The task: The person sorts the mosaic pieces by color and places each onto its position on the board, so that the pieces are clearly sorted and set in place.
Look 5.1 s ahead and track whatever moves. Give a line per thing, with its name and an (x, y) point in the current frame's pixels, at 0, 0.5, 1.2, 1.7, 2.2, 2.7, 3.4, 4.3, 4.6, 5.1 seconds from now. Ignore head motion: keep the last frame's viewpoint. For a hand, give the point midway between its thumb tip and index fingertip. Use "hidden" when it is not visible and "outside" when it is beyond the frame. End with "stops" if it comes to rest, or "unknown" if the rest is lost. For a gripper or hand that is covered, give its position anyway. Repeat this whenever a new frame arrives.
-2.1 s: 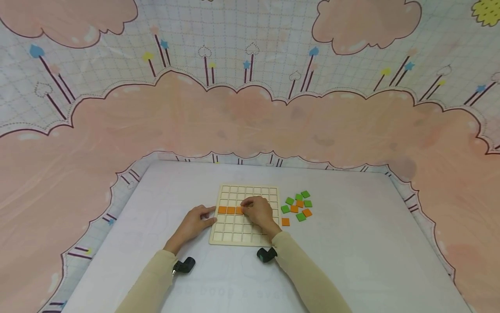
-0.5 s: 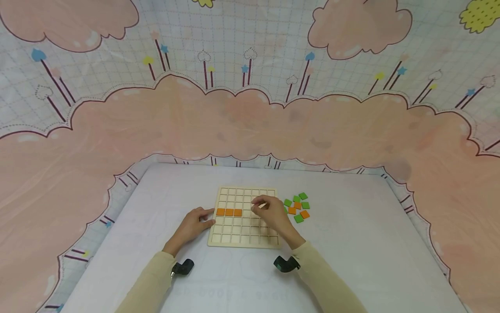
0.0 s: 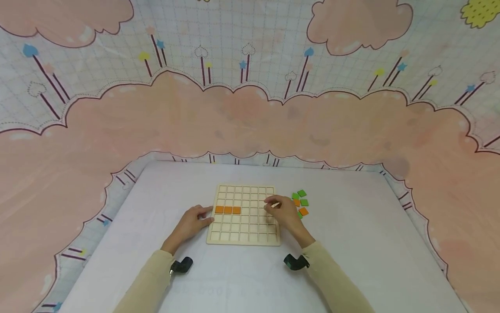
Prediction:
orange square mosaic tile: (282, 221) (282, 221) (282, 221) (282, 221) (282, 220) (284, 220) (283, 219) (269, 212) (263, 213) (255, 211)
right hand: (259, 204) (269, 207) (279, 215) (280, 219) (280, 220) (281, 221) (281, 219) (267, 212) (261, 213) (252, 211)

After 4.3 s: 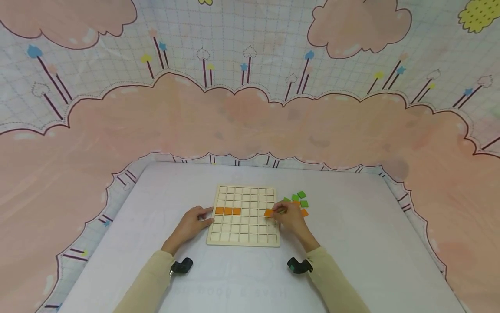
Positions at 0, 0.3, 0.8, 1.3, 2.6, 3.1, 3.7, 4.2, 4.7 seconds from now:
orange square mosaic tile: (269, 213) (263, 213) (255, 212) (248, 210) stops
right hand: (267, 213) (261, 214) (252, 212) (246, 209) (242, 210) (241, 210) (244, 203) (250, 201) (263, 202)

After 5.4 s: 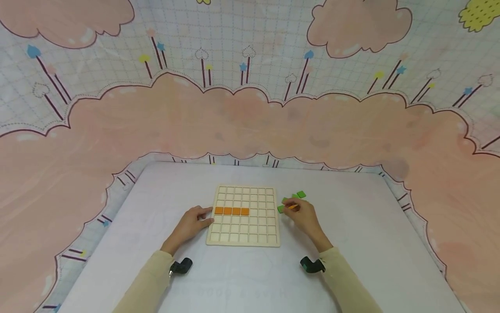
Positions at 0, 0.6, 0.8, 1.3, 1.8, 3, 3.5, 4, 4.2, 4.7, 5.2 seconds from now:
orange square mosaic tile: (303, 212) (303, 212) (303, 212) (303, 212) (303, 212) (303, 210) (294, 208) (282, 209) (277, 209) (264, 211) (257, 210)
right hand: (278, 206) (292, 209) (295, 209) (299, 210) (298, 211) (299, 209) (289, 207) (277, 208) (272, 208) (261, 209) (254, 208)

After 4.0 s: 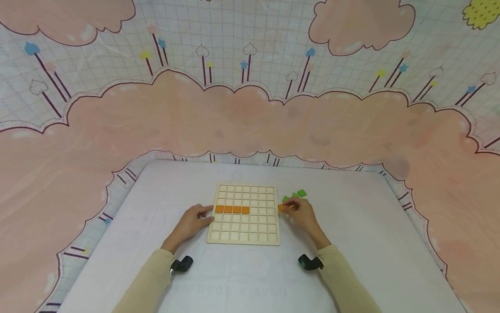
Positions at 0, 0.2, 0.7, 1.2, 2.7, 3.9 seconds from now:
orange square mosaic tile: (282, 208) (277, 208) (265, 210) (257, 209) stops
right hand: (278, 207) (273, 207) (261, 207) (254, 206) (250, 207) (260, 204)

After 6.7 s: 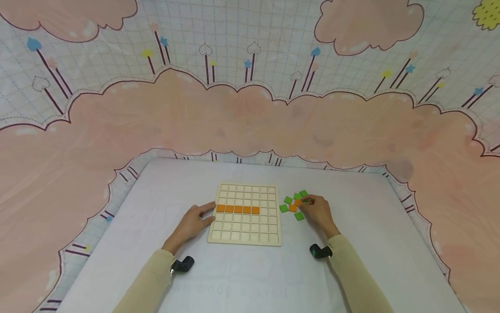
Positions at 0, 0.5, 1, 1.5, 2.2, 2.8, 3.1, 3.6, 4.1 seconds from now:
orange square mosaic tile: (298, 203) (299, 205) (298, 206) (291, 206) (275, 206) (267, 209) stops
right hand: (295, 203) (296, 206) (294, 206) (287, 205) (273, 207) (264, 208) stops

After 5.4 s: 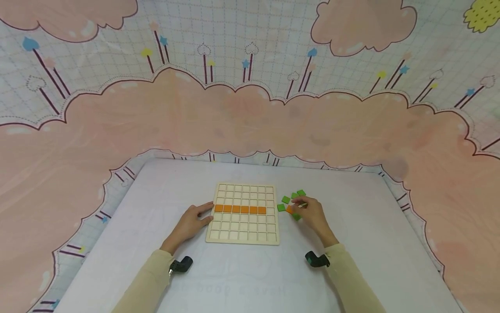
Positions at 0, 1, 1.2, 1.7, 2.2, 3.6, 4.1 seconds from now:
orange square mosaic tile: (290, 210) (290, 210) (290, 209) (291, 209) (289, 208) (272, 209) (270, 210)
right hand: (286, 204) (288, 210) (287, 210) (288, 208) (286, 207) (269, 207) (267, 208)

